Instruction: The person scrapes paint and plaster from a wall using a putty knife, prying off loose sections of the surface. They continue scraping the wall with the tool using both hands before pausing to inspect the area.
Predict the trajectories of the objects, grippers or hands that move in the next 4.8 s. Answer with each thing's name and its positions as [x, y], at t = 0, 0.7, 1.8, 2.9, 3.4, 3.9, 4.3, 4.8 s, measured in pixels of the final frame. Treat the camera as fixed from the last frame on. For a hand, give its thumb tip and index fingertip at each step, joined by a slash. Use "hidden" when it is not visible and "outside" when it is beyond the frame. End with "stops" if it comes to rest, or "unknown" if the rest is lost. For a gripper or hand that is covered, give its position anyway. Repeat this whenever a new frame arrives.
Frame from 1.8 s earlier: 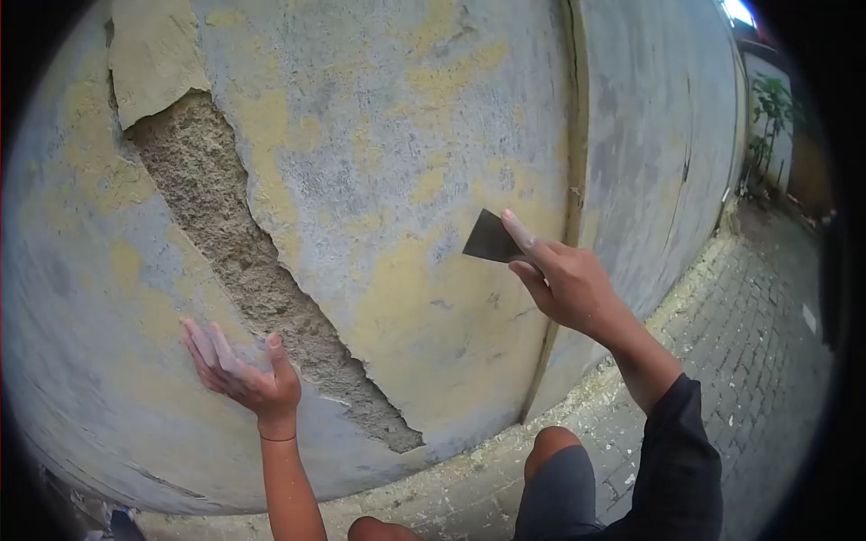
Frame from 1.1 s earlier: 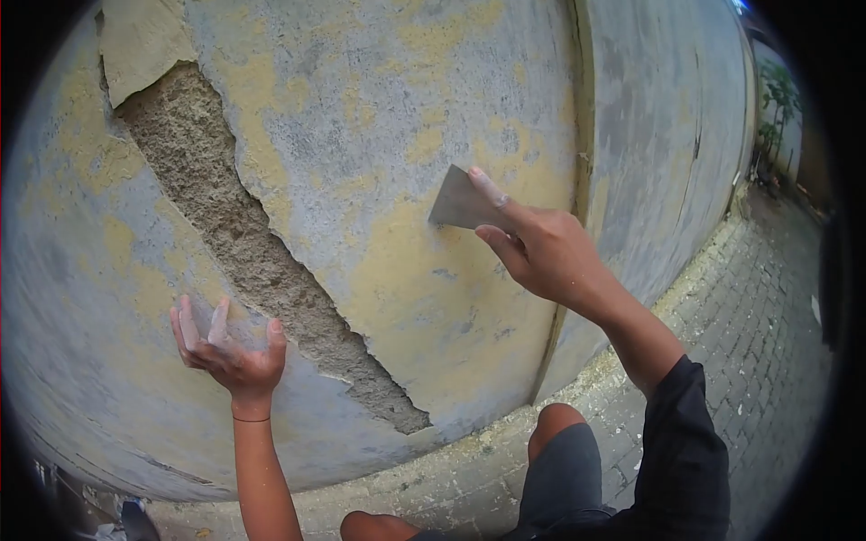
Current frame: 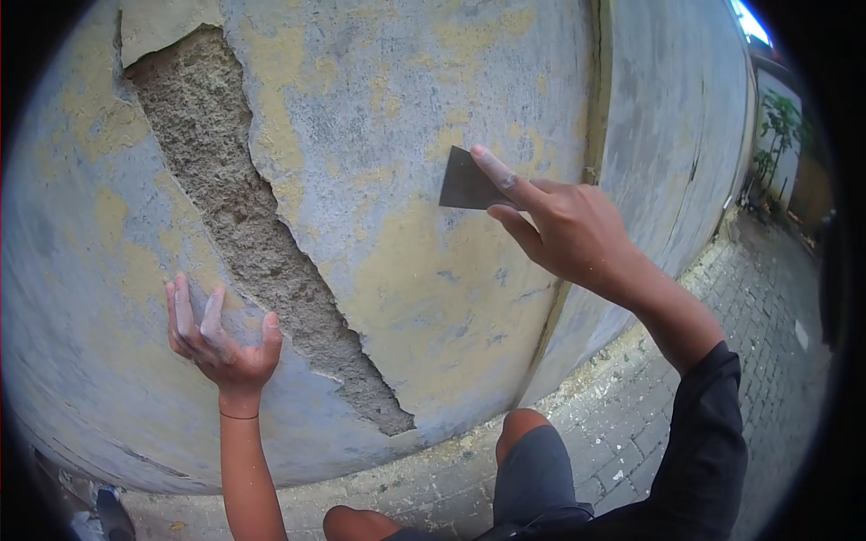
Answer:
metal putty knife: [472, 183] [474, 172] [487, 182] [451, 190] [452, 191] [462, 192] [475, 195] [449, 208]
right hand: [498, 212]/[478, 147] [496, 200]/[471, 142] [510, 215]/[484, 158] [485, 220]/[456, 160] [484, 220]/[453, 161] [493, 220]/[468, 166] [506, 219]/[480, 167] [479, 236]/[451, 179]

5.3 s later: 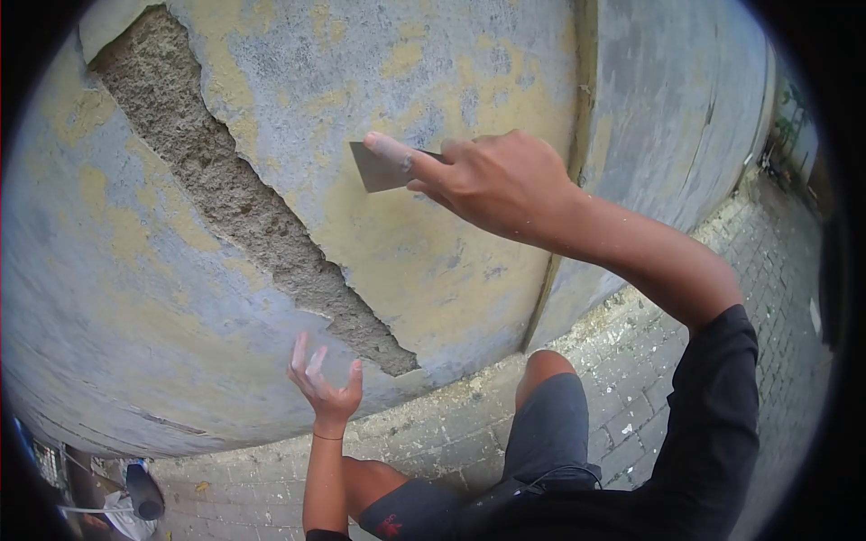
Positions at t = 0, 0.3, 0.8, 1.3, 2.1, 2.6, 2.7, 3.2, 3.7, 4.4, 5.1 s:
metal putty knife: [384, 166] [444, 142] [434, 150] [394, 151] [452, 127] [415, 112] [390, 113] [438, 91] [442, 103] [384, 195] [361, 229]
left hand: [355, 363]/[323, 348] [409, 411]/[388, 393] [432, 437]/[414, 419] [441, 431]/[426, 412] [439, 432]/[422, 416] [437, 435]/[422, 418] [434, 437]/[421, 421] [430, 438]/[415, 424] [426, 438]/[409, 422] [430, 433]/[414, 418] [437, 438]/[424, 423]
right hand: [431, 186]/[387, 135] [474, 167]/[441, 114] [466, 180]/[433, 121] [429, 181]/[390, 121] [481, 159]/[452, 98] [449, 144]/[420, 84] [429, 144]/[395, 85] [472, 129]/[437, 58] [472, 135]/[440, 71] [424, 222]/[379, 170] [407, 248]/[367, 205]

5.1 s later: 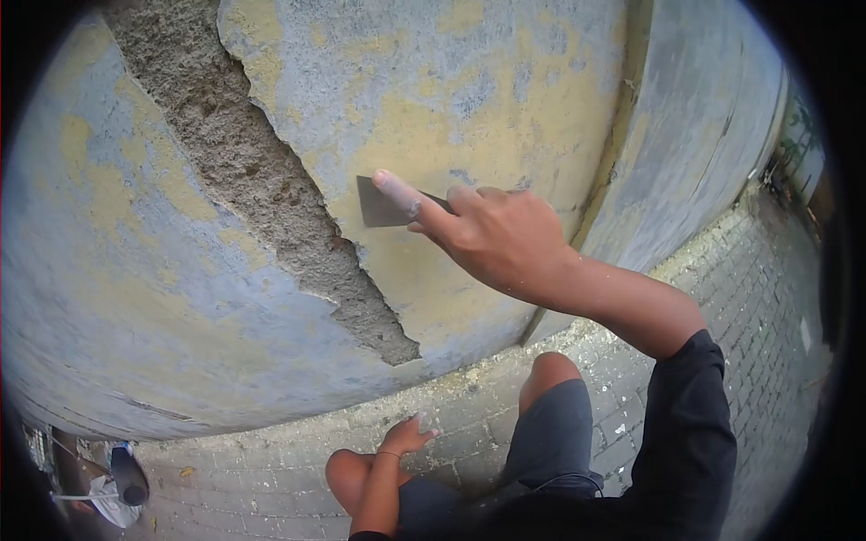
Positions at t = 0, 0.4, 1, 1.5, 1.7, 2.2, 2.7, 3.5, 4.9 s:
metal putty knife: [388, 203] [381, 191] [512, 180] [527, 201] [452, 228] [446, 242] [467, 240] [484, 184] [569, 183]
left hand: [437, 432]/[422, 415] [430, 434]/[416, 414] [437, 431]/[421, 412] [426, 432]/[410, 417] [431, 435]/[414, 418] [414, 407]/[403, 397] [418, 411]/[408, 401] [417, 427]/[405, 415] [427, 432]/[414, 418]
right hand: [438, 229]/[401, 175] [425, 224]/[380, 167] [534, 213]/[518, 156] [546, 229]/[533, 182] [492, 250]/[467, 211] [483, 263]/[456, 227] [496, 261]/[470, 226] [510, 215]/[490, 160] [572, 208]/[566, 162]

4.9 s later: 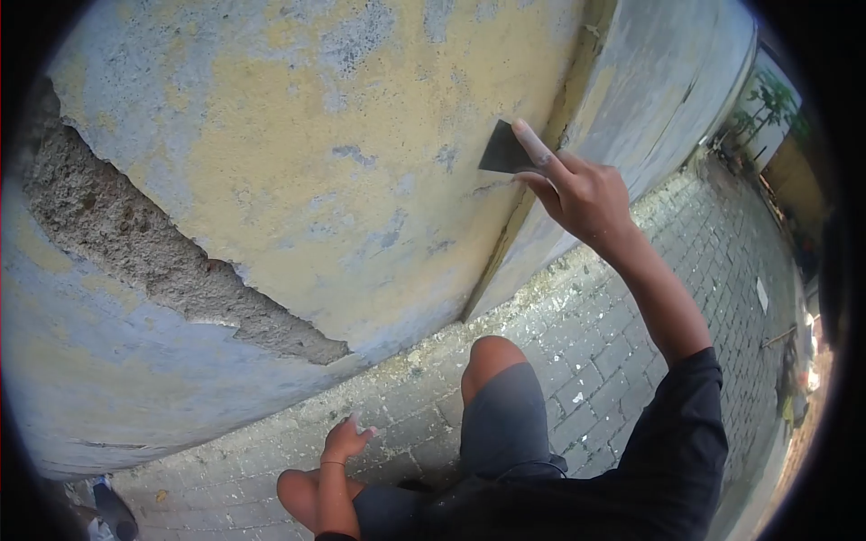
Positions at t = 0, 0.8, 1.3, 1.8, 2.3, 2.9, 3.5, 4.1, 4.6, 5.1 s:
metal putty knife: [509, 151] [463, 166] [455, 233] [425, 274] [414, 268] [428, 283] [450, 288] [386, 335] [381, 319] [368, 340]
left hand: [374, 430]/[358, 415] [372, 431]/[355, 414] [373, 425]/[356, 411] [377, 423]/[360, 408] [371, 425]/[355, 410] [379, 428]/[362, 415] [394, 418]/[380, 407] [388, 333]/[391, 345] [375, 327]/[381, 334] [366, 346]/[372, 350]
right hand: [513, 181]/[504, 125] [487, 200]/[477, 138] [453, 256]/[472, 206] [411, 284]/[442, 243] [403, 284]/[434, 241] [427, 302]/[449, 263] [448, 302]/[469, 273] [395, 350]/[392, 353] [385, 331]/[380, 337] [372, 352]/[371, 356]

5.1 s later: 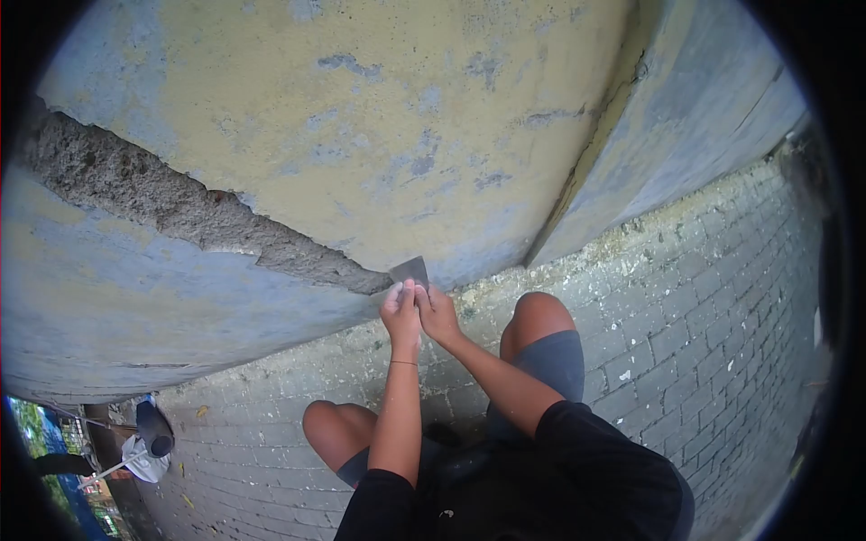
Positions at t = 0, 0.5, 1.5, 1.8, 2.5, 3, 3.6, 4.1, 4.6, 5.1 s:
metal putty knife: [413, 275] [390, 270] [401, 276] [393, 263] [368, 251] [380, 269] [360, 255] [395, 266] [385, 264] [394, 273]
left hand: [408, 281]/[415, 286] [380, 274]/[389, 277] [392, 277]/[397, 281] [384, 271]/[390, 274] [358, 260]/[367, 263] [369, 272]/[378, 274] [349, 263]/[360, 269] [383, 267]/[395, 275] [374, 269]/[386, 277] [381, 272]/[394, 282]
right hand: [415, 288]/[414, 292] [393, 284]/[391, 291] [403, 294]/[409, 299] [403, 295]/[408, 303] [392, 304]/[393, 313] [398, 308]/[405, 311] [387, 308]/[389, 311] [409, 305]/[410, 307] stops

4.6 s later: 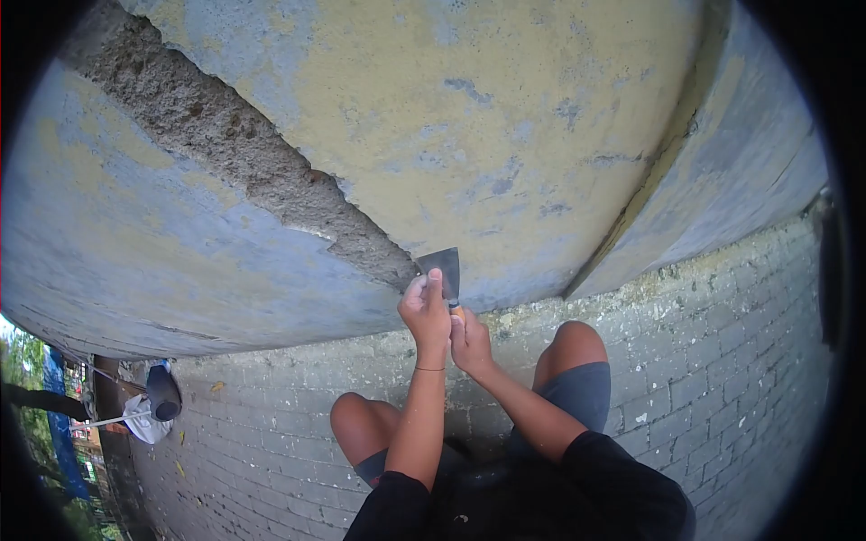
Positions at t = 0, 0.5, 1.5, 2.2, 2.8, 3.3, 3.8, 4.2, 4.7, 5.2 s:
metal putty knife: [444, 272] [449, 282] [447, 280] [460, 270] [466, 265] [474, 279] [470, 266] [474, 265] [481, 281] [476, 270]
left hand: [434, 275]/[443, 284] [439, 279]/[449, 290] [439, 278]/[448, 292] [449, 278]/[458, 286] [456, 276]/[466, 282] [470, 279]/[476, 287] [464, 271]/[473, 283] [469, 271]/[477, 279] [475, 283]/[480, 296] [471, 274]/[479, 283]
right hand: [451, 318]/[454, 318] [456, 318]/[456, 320] [453, 321]/[451, 323] [463, 315]/[461, 318] [471, 315]/[467, 316] [476, 312]/[476, 316] [477, 316]/[472, 318] [481, 311]/[475, 313] [482, 313]/[480, 317] [481, 319]/[477, 320]

